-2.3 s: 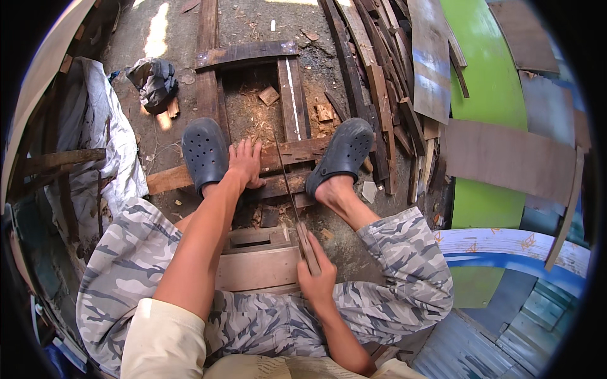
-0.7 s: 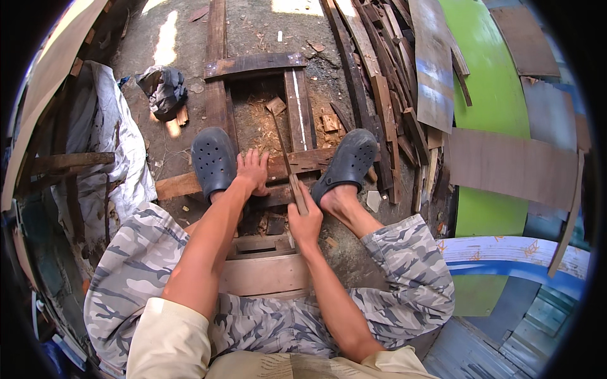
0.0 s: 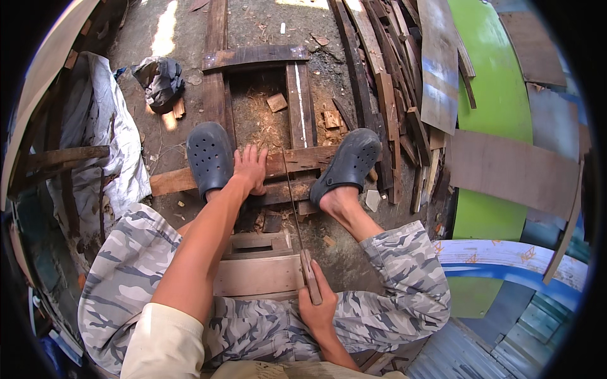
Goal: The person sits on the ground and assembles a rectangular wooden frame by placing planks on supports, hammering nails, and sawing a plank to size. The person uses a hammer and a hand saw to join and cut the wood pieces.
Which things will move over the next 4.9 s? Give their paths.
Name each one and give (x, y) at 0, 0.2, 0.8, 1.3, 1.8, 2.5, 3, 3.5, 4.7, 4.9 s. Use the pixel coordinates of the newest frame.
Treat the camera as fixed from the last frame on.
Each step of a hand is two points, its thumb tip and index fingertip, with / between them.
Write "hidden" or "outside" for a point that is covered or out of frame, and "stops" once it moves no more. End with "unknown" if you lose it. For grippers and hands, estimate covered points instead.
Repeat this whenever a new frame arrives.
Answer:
hand saw with wooden handle: (301, 242) (291, 165) (290, 151) (288, 180) (299, 222) (290, 165) (296, 204) (305, 244) (303, 226) (288, 161)
right hand: (304, 276)/(313, 249) (292, 198)/(302, 175) (288, 179)/(296, 160) (284, 214)/(294, 190) (301, 261)/(311, 234) (292, 196)/(301, 175) (300, 242)/(308, 217) (308, 282)/(316, 256) (306, 263)/(313, 239) (292, 195)/(301, 172)

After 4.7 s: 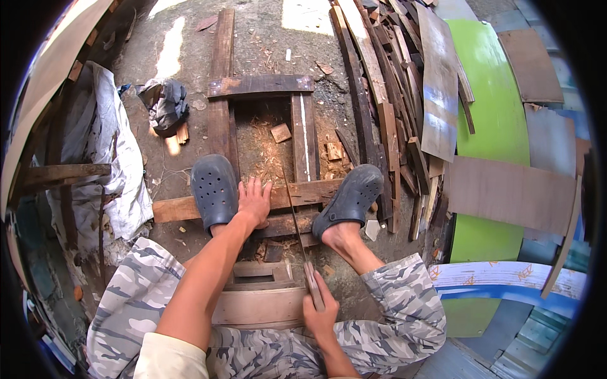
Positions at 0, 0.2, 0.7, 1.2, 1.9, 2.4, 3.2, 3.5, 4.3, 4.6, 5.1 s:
hand saw with wooden handle: (304, 256) (290, 192) (290, 182) (295, 213) (291, 191) (291, 179) (296, 238) (291, 191) (290, 201) (291, 230) (300, 259)
left hand: (265, 224)/(266, 181) (266, 219)/(265, 175) (266, 218)/(268, 176) (266, 221)/(268, 178) (266, 218)/(267, 174) (266, 218)/(270, 175) (263, 219)/(264, 175) (266, 220)/(268, 175) (259, 219)/(260, 174) stops
right hand: (308, 291)/(315, 268) (293, 226)/(303, 202) (288, 216)/(298, 194) (297, 253)/(304, 230) (292, 223)/(303, 199) (292, 212)/(301, 190) (298, 279)/(308, 252) (290, 223)/(300, 202) (287, 240)/(299, 215) (291, 271)/(300, 246) (303, 312)/(315, 285)

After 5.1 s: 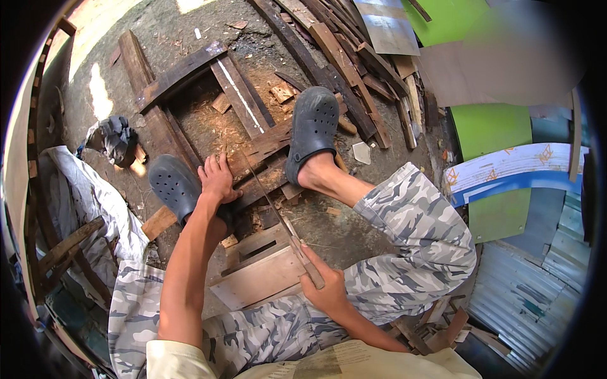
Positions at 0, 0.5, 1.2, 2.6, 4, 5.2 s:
hand saw with wooden handle: (281, 220) (290, 231) (295, 228) (246, 142) (343, 235) (309, 231)
reddish-brown wooden plank: (236, 166) (241, 163) (245, 164) (248, 161) (241, 157) (238, 160)
left hand: (240, 195)/(221, 154) (245, 193)/(225, 152) (247, 193)/(232, 152) (249, 193)/(234, 151) (261, 169)/(233, 138) (237, 175)/(227, 149)
right hand: (306, 275)/(305, 242) (311, 272)/(308, 243) (315, 269)/(312, 240) (256, 169)/(258, 142) (363, 291)/(369, 261) (327, 286)/(334, 254)

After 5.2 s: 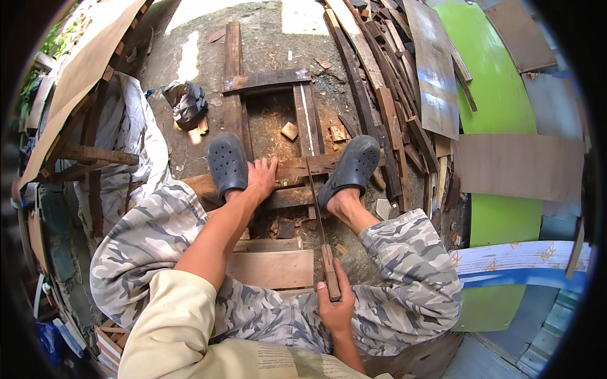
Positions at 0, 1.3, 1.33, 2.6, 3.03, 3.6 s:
hand saw with wooden handle: (322, 235) (310, 233) (310, 232) (303, 224) (303, 222) (299, 221)
reddish-brown wooden plank: (280, 170) (282, 161) (283, 160) (276, 158) (279, 160) (278, 165)
left hand: (274, 181)/(274, 157) (268, 169)/(275, 150) (267, 169)/(274, 149) (267, 154)/(266, 149) (266, 164)/(267, 152) (266, 166)/(268, 157)
right hand: (320, 285)/(335, 261) (311, 284)/(327, 259) (311, 283)/(327, 258) (301, 274)/(316, 249) (302, 269)/(317, 245) (300, 267)/(314, 243)

